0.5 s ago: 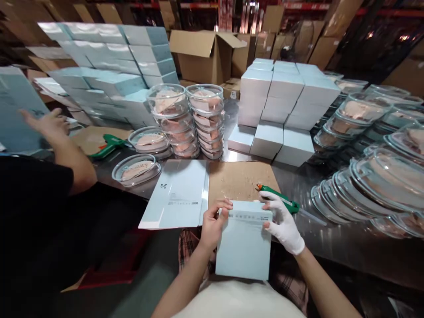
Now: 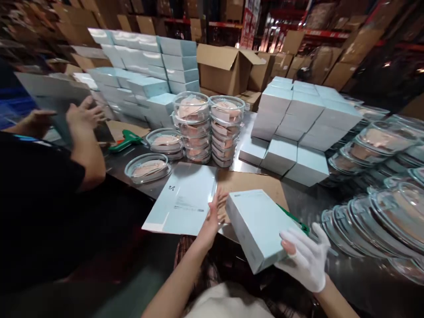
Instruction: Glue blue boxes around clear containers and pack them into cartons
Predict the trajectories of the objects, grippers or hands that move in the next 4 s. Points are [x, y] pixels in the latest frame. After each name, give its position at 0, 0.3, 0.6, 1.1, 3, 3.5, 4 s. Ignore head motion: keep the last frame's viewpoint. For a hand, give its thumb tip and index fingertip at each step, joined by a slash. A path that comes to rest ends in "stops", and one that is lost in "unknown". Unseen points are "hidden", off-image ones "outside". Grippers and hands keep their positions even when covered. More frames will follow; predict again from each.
light blue box: [260, 228] [279, 147] [254, 142] [259, 146] stops
light blue box: [184, 198] [184, 198] [184, 198] [193, 198] [256, 248] [250, 252] [247, 252]
left hand: [206, 202]/[216, 188] [193, 212]/[192, 192] [165, 227]/[172, 208] [178, 189]/[168, 186] unknown
right hand: [276, 249]/[278, 245] [273, 168]/[279, 156] [254, 152]/[254, 145] [254, 199]/[254, 189] [267, 265]/[287, 237] [283, 278]/[277, 235] [270, 251]/[274, 227]

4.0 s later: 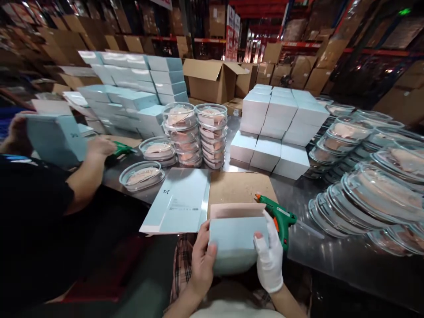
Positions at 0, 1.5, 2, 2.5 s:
green glue gun: [280, 216] [268, 245] [290, 220] [277, 205]
light blue box: [237, 238] [248, 252] [240, 245] [244, 249]
left hand: [212, 243]/[210, 223] [246, 233]/[241, 225] [235, 230]/[227, 222] [235, 235]/[227, 225]
right hand: [255, 231]/[258, 212] [257, 250]/[263, 257] [276, 227]/[278, 233] unknown

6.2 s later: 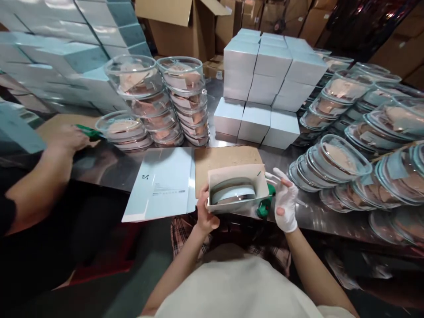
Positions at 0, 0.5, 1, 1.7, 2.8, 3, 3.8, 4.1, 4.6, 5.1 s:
green glue gun: [266, 200] [266, 200] [266, 200] [271, 188] [270, 209] [274, 187] stops
light blue box: [238, 191] [240, 192] [237, 191] [242, 194] [238, 221] [234, 218] [241, 224] [241, 221] [246, 199] [290, 117]
right hand: [280, 210]/[279, 179] [260, 212]/[262, 180] [253, 187]/[258, 179] [261, 198]/[267, 200] [261, 218]/[266, 220] [264, 195]/[262, 201] [264, 205]/[248, 197] [248, 206]/[245, 204] [255, 220]/[255, 216] [287, 132]/[297, 116]

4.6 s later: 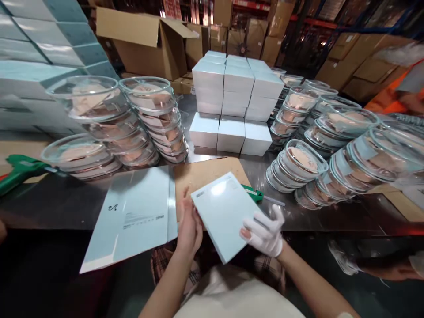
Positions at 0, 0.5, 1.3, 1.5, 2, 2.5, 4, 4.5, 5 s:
green glue gun: [254, 194] [254, 194] [254, 194] [254, 194] [254, 194] [254, 194] [248, 236] [252, 215] [255, 200]
light blue box: [227, 215] [260, 128] stops
light blue box: [132, 215] [132, 215] [177, 229] [192, 234] [204, 273] [219, 233] [227, 243] [218, 238] [221, 240]
left hand: [179, 198]/[187, 190] [152, 223]/[130, 210] unknown
right hand: [241, 232]/[241, 228] [260, 140]/[266, 125] [238, 162]/[242, 146] [215, 200]/[210, 190] [225, 261]/[214, 265] [240, 235]/[239, 199] [240, 239]/[244, 240] unknown

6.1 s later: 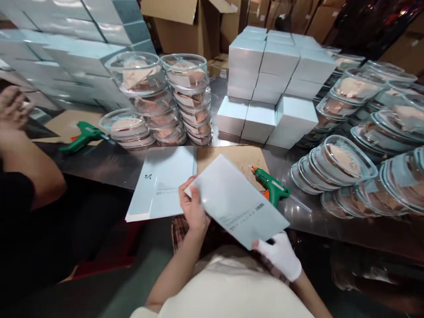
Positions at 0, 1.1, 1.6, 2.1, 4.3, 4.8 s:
green glue gun: [272, 186] [272, 186] [272, 186] [272, 186] hidden [266, 212]
light blue box: [235, 201] [227, 202] [241, 194] [259, 184] [240, 220] [238, 223]
clear lidded container: [348, 160] [340, 159] [348, 170] [362, 190] hidden hidden
left hand: [192, 187]/[194, 185] [227, 225]/[221, 202] unknown

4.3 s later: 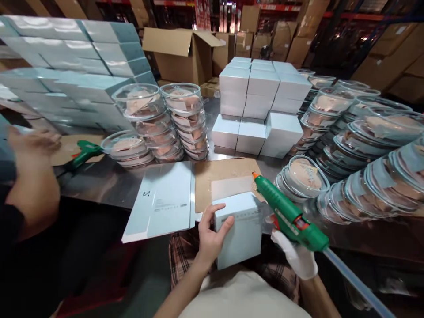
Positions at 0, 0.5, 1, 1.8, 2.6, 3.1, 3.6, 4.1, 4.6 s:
green glue gun: hidden [262, 219] [265, 195] stops
light blue box: [237, 228] [235, 231] [231, 231] [235, 238] [252, 116] [255, 126] stops
light blue box: [162, 199] [162, 199] [162, 199] [162, 199] [162, 199] [170, 194] [211, 245] [222, 256] [234, 230]
left hand: [230, 214]/[225, 207] [231, 220]/[225, 212] [222, 220]/[215, 212] [223, 214]/[219, 214] [212, 221]/[210, 197] [150, 190]/[139, 191] [193, 242]/[194, 230] [211, 270]/[210, 246] [222, 252]/[218, 231]

